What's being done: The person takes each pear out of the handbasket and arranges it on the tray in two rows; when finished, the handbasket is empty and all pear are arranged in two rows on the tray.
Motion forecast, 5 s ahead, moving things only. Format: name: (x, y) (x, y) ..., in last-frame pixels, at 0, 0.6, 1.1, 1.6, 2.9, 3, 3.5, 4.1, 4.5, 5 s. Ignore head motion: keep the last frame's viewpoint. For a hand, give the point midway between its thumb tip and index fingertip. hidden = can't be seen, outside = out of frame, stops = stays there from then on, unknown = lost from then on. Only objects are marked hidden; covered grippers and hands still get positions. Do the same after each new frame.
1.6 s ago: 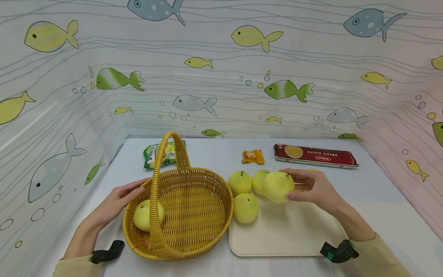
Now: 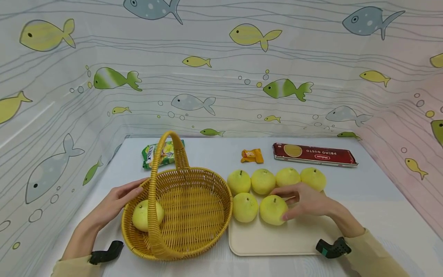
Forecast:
right hand: (272, 206) (272, 207) (274, 206) (273, 205) (273, 204) (273, 204) (273, 203) (274, 203) (275, 201) (279, 197)

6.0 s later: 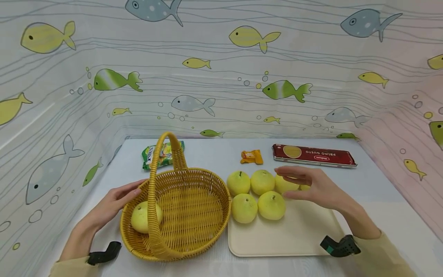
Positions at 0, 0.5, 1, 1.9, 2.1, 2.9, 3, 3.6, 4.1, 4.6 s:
right hand: (277, 183) (256, 175) (235, 177) (189, 195) (181, 199) (154, 209) (153, 209) (142, 220) (140, 216) (143, 225)

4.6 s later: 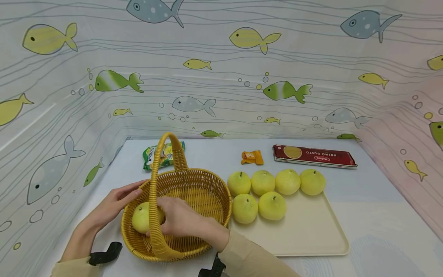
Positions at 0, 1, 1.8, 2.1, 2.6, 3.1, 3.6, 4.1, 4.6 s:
yellow pear: (147, 218) (148, 233) (149, 234) (149, 234) (156, 228) (165, 215) (173, 207) (185, 193) (197, 182)
right hand: (143, 225) (145, 233) (146, 237) (146, 237) (149, 231) (156, 216) (164, 207) (178, 194) (191, 180)

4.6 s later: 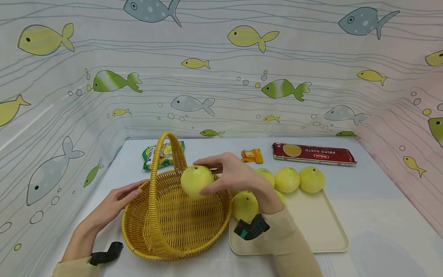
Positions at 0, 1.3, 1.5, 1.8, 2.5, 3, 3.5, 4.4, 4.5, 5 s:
yellow pear: (197, 182) (233, 180) (243, 180) (263, 180) (297, 180) (306, 182) (304, 184) (300, 198) (300, 199) (301, 207)
right hand: (191, 180) (232, 178) (243, 178) (263, 177) (297, 178) (306, 181) (303, 182) (300, 195) (300, 196) (300, 204)

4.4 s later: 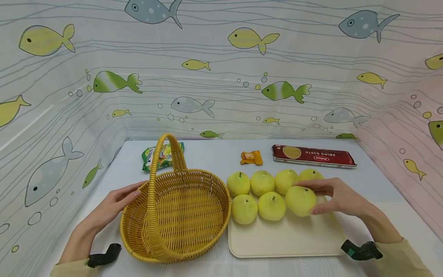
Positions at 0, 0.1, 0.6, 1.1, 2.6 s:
yellow pear: (300, 200) (300, 202) (301, 210) (302, 210) (300, 207)
right hand: (300, 197) (300, 198) (300, 206) stops

